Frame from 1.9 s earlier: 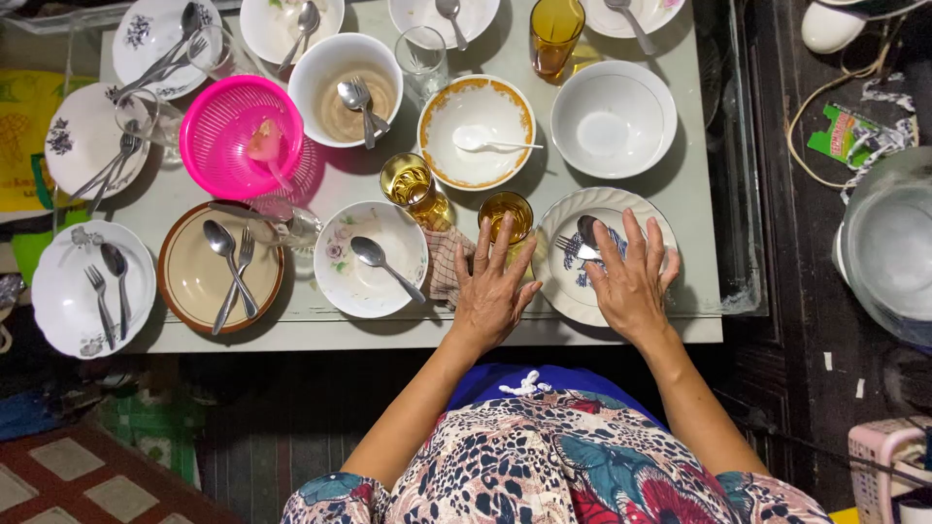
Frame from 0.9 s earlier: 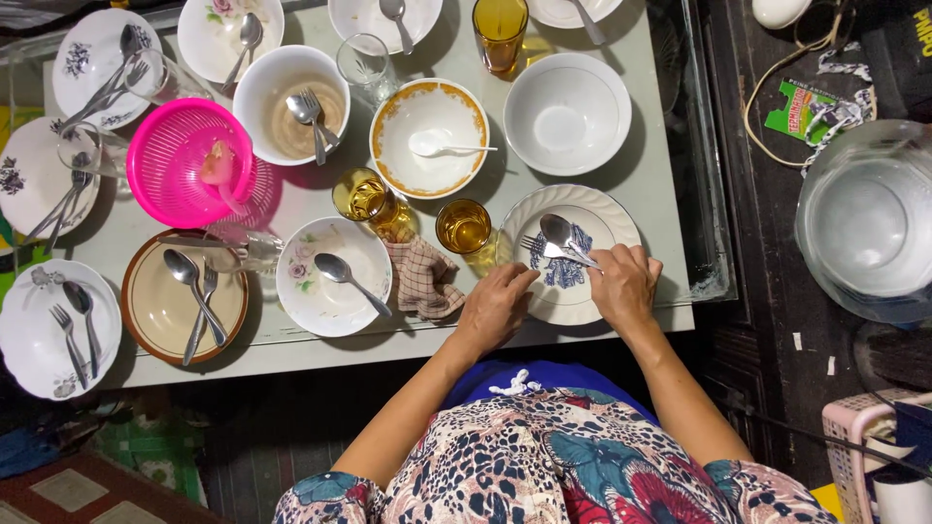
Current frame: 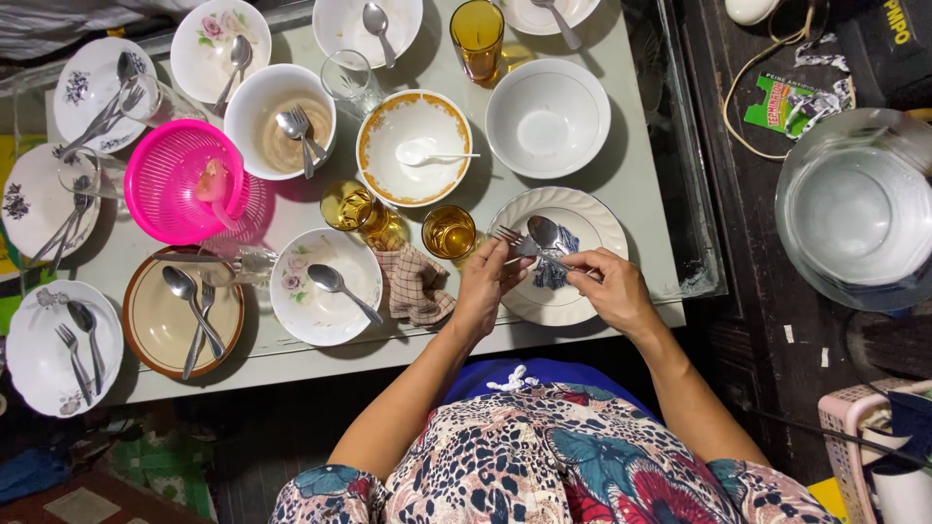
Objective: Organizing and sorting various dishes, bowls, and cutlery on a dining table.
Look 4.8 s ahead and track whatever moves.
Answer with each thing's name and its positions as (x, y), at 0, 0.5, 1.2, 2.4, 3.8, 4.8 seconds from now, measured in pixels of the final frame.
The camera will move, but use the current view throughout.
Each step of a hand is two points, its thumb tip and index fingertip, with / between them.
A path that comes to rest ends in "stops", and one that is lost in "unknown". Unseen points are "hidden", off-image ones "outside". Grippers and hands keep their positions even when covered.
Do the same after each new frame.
metal fork: (548, 253) (552, 252) (554, 246) (505, 245) (490, 253) (550, 196)
left hand: (502, 242)/(517, 237) (495, 237)/(507, 230) (492, 235)/(487, 208) (429, 228)/(433, 206) (413, 231)/(419, 210) (479, 156)/(485, 140)
right hand: (569, 277)/(564, 262) (592, 279)/(585, 261) (595, 263)/(593, 243) (569, 255)/(560, 236) (545, 271)/(545, 246) (614, 217)/(605, 207)

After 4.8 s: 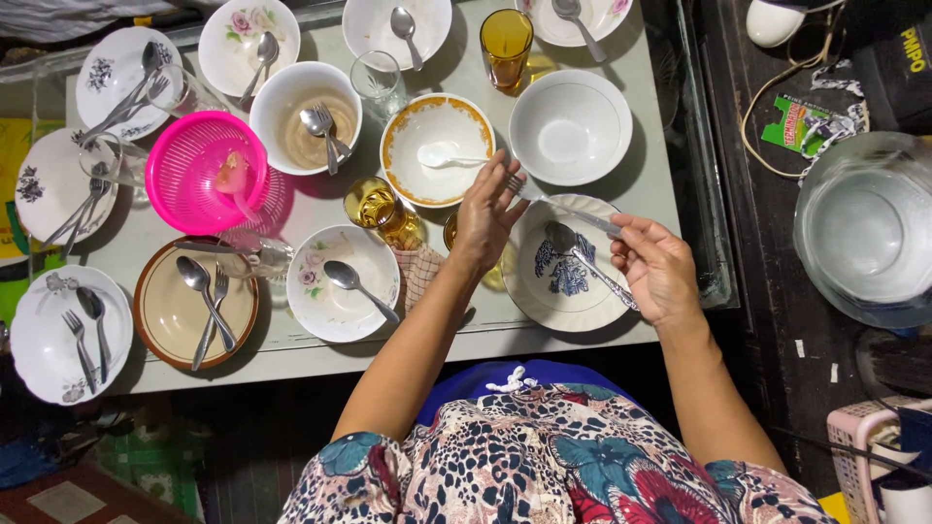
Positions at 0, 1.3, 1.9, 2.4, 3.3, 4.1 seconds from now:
metal fork: (565, 208) (668, 142) stops
metal spoon with ornate handle: (591, 266) (591, 266) (591, 266) (591, 266) (577, 266) (541, 279)
plain white bowl: (571, 128) (558, 134) (627, 127) (646, 122) stops
left hand: (497, 167)/(501, 151) (508, 124)/(502, 119) (580, 122)/(568, 119) (574, 146)/(572, 133) (524, 243)/(527, 227) (467, 245)/(491, 227)
right hand: (627, 232)/(618, 221) (607, 170)/(606, 158) (661, 171)/(677, 143) (655, 212)/(669, 195) (585, 283)/(585, 287) (593, 299)/(583, 290)

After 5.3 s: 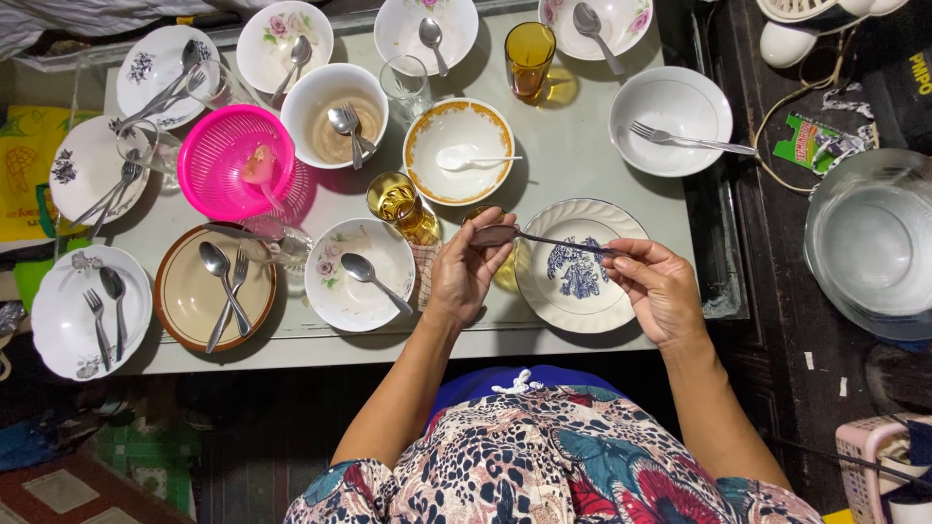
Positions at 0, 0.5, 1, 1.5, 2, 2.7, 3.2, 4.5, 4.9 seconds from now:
metal spoon with ornate handle: (550, 242) (547, 250) (549, 261) (555, 261) (577, 230) (650, 173) (649, 163) (636, 150) (636, 150)
white plastic spoon: (475, 160) (475, 160) (475, 160) (475, 160) (475, 160) (475, 160) (475, 160) (461, 174) (479, 178)
left hand: (469, 223)/(494, 211) (478, 230)/(483, 197) (483, 229)/(488, 204) (489, 262)/(486, 204) (526, 206)/(511, 166) (640, 143)/(615, 128) (628, 151)/(621, 137) (432, 178)/(433, 170) (426, 172)/(426, 165)
right hand: (621, 260)/(616, 245) (619, 265)/(614, 249) (615, 267)/(617, 254) (608, 274)/(606, 249) (637, 250)/(631, 232) (671, 225)/(679, 209) (664, 199)/(666, 188) (483, 176)/(476, 166) (496, 179)/(492, 170)

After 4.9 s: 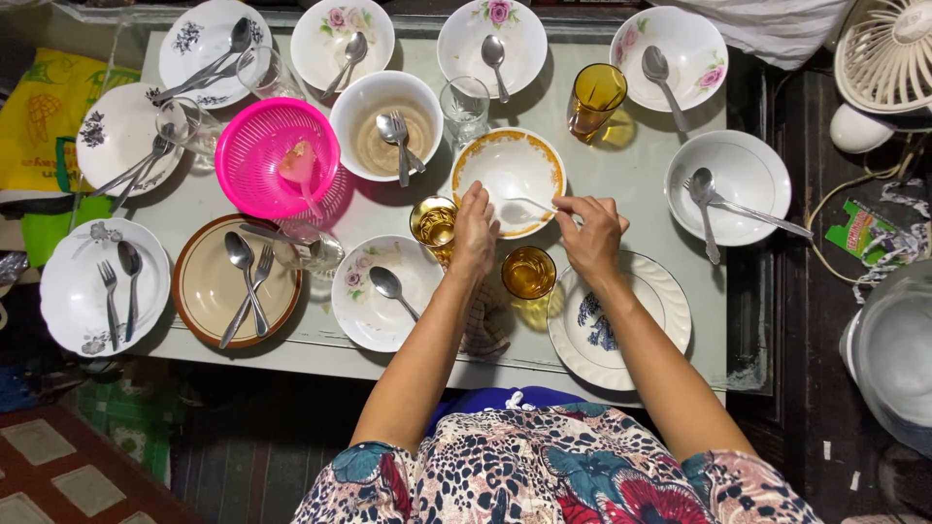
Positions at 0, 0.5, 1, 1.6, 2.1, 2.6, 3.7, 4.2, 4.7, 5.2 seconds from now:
white plastic spoon: (537, 208) (571, 240) (578, 250) (587, 268) (579, 273) (578, 280) (579, 275) (601, 269) (610, 262) (618, 269)
left hand: (482, 191)/(478, 183) (518, 212)/(526, 197) (520, 226)/(535, 212) (537, 248)/(543, 208) (541, 257)/(540, 201) (532, 246)/(539, 207) (537, 260)/(540, 207) (550, 257)/(557, 226) (564, 247)/(574, 224) (580, 242)/(586, 208)
right hand: (557, 213)/(555, 203) (602, 257)/(601, 240) (617, 275)/(616, 262) (628, 288)/(629, 272) (632, 298)/(627, 284) (635, 301)/(636, 286) (626, 299)/(629, 281) (644, 294)/(648, 275) (660, 296)/(662, 282) (661, 300)/(663, 285)

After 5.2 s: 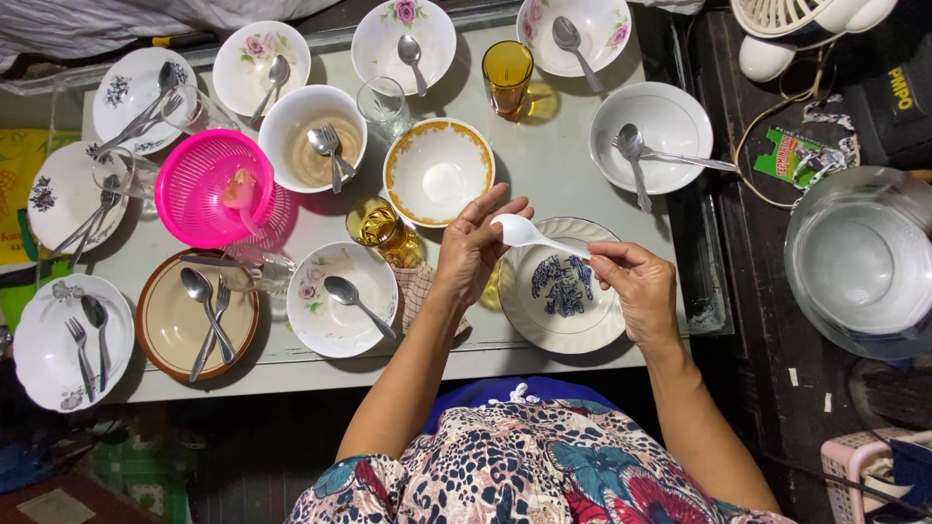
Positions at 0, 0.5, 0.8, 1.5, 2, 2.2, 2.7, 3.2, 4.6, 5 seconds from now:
white plastic spoon: (546, 240) (570, 227) (611, 206) (630, 149) stops
left hand: (501, 222)/(504, 186) (527, 194)/(537, 182) (589, 162)/(582, 143) (586, 164)/(590, 154) (456, 211)/(472, 188) (350, 249)/(363, 232) (299, 299)/(310, 286) (312, 297)/(325, 290) (254, 307)/(281, 287) (258, 311)/(278, 287)
right hand: (592, 261)/(591, 246) (610, 252)/(611, 239) (641, 241)/(644, 227) (663, 211)/(672, 196) (559, 220)/(560, 201) (491, 246)/(485, 232) (375, 338)/(381, 307) (378, 332)/(381, 299) (388, 314)/(384, 296) (396, 324)/(388, 312)

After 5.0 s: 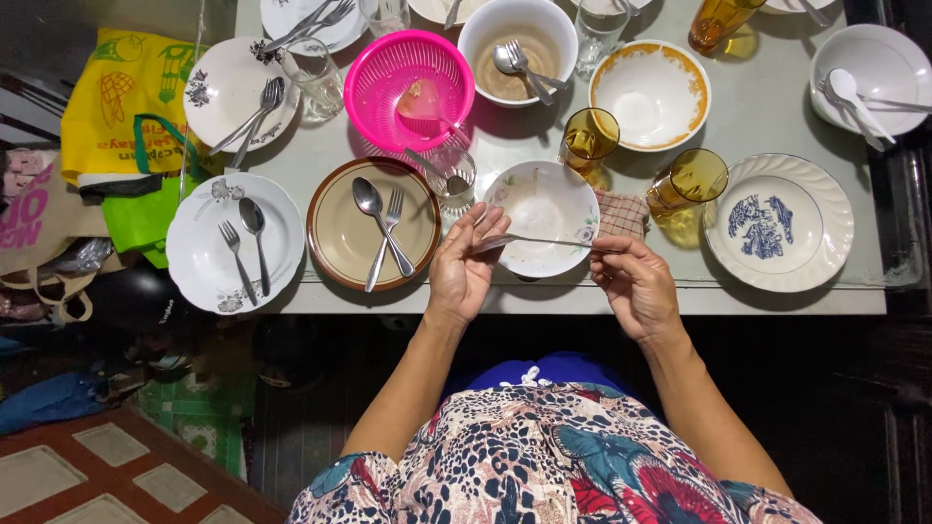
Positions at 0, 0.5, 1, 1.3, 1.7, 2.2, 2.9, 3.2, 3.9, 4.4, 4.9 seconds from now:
left hand: (468, 227)/(482, 206) (457, 225)/(466, 201) (470, 222)/(481, 198) (466, 218)/(482, 194) (467, 219)/(484, 193) (469, 220)/(483, 196) (466, 220)/(483, 198) (461, 225)/(478, 206) (472, 219)/(501, 207) (471, 222)/(496, 210) (466, 222)/(495, 215)
right hand: (610, 256)/(602, 244) (591, 254)/(587, 234) (606, 257)/(599, 238) (607, 254)/(602, 227) (609, 247)/(608, 221) (612, 248)/(612, 225) (612, 250)/(612, 230) (604, 248)/(603, 229) (616, 252)/(616, 229) (613, 253)/(615, 235) (616, 248)/(609, 234)

